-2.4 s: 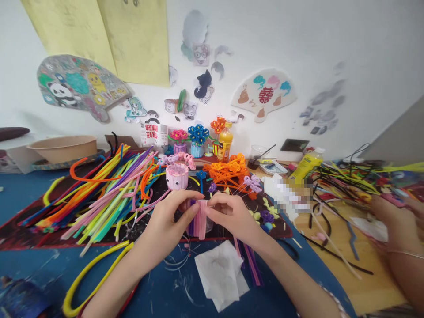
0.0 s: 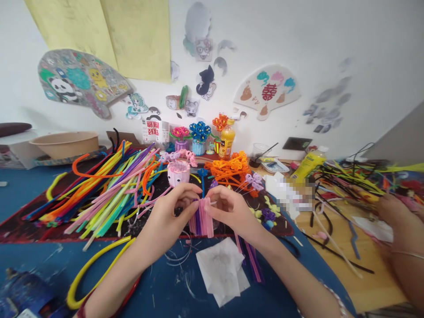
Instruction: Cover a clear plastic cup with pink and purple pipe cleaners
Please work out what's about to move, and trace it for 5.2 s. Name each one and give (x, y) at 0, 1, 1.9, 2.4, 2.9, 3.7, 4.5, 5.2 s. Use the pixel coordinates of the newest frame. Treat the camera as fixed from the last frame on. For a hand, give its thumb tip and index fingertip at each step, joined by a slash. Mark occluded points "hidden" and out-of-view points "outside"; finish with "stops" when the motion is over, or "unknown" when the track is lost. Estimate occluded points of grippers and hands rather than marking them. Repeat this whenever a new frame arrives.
clear plastic cup with pink and purple pipe cleaners: (201, 217) (198, 217) (198, 216) (202, 212) (206, 212) (208, 207) (212, 210) (209, 212)
left hand: (200, 202)/(202, 194) (198, 199)/(198, 192) (202, 211)/(204, 193) (206, 220)/(207, 195) (211, 226)/(214, 198) (214, 223)/(214, 190) (216, 223)/(217, 194) (208, 228)/(214, 191)
right hand: (203, 207)/(205, 202) (202, 248)/(196, 198) (205, 223)/(197, 195) (204, 210)/(206, 206) (206, 209)/(219, 215) (210, 199)/(217, 209) (211, 204)/(223, 211) (215, 201)/(216, 206)

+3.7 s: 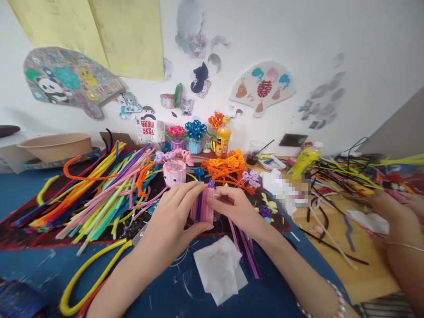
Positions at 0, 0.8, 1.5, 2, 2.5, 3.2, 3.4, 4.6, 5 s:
left hand: (210, 223)/(209, 189) (213, 222)/(213, 193) (205, 227)/(209, 190) (201, 217)/(202, 187) (204, 216)/(209, 193) (203, 217)/(210, 196) (203, 217)/(210, 196) (205, 213)/(202, 184) (198, 211)/(194, 177)
right hand: (205, 198)/(213, 208) (206, 204)/(219, 210) (210, 201)/(212, 205) (206, 228)/(200, 191) (205, 222)/(200, 187) (206, 219)/(199, 189) (205, 220)/(199, 190) (207, 223)/(203, 189) (207, 225)/(205, 182)

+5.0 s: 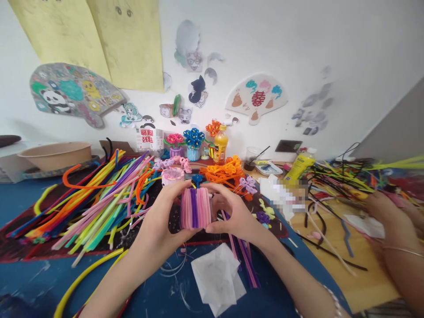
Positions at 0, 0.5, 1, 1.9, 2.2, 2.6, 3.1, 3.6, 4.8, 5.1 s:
clear plastic cup with pink and purple pipe cleaners: (196, 209) (198, 216) (195, 216) (193, 218) (193, 219) (196, 219) (196, 219) (196, 211) (193, 216) (193, 216)
left hand: (195, 219)/(191, 185) (202, 228)/(196, 188) (194, 211)/(191, 188) (194, 210)/(189, 188) (193, 205)/(189, 189) (194, 207)/(191, 194) (198, 209)/(192, 192) (204, 222)/(192, 192) (196, 214)/(192, 193) (196, 215)/(192, 195)
right hand: (203, 232)/(202, 189) (204, 217)/(214, 214) (198, 220)/(209, 219) (194, 229)/(208, 223) (198, 221)/(209, 218) (203, 211)/(214, 216) (205, 216)/(214, 215) (211, 203)/(211, 213) (203, 227)/(210, 222) (202, 226)/(210, 224)

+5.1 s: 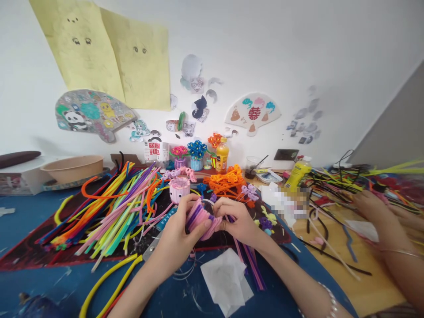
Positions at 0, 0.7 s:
clear plastic cup with pink and purple pipe cleaners: (203, 219) (209, 209)
right hand: (212, 227)/(219, 227) (218, 215)/(219, 218)

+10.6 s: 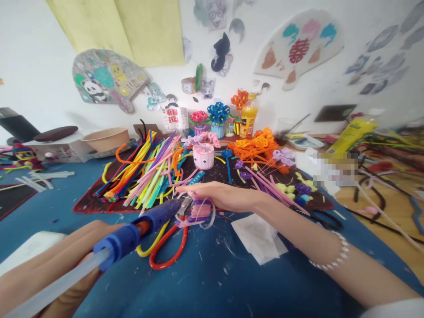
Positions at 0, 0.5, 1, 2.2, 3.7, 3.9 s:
clear plastic cup with pink and purple pipe cleaners: (197, 210) (197, 206) (211, 180) (221, 185) (229, 172) (230, 174)
right hand: (190, 194)/(173, 190) (204, 228)/(181, 185) (206, 199)/(206, 157) (214, 203)/(219, 167) (220, 186)/(223, 156) (218, 196)/(221, 160)

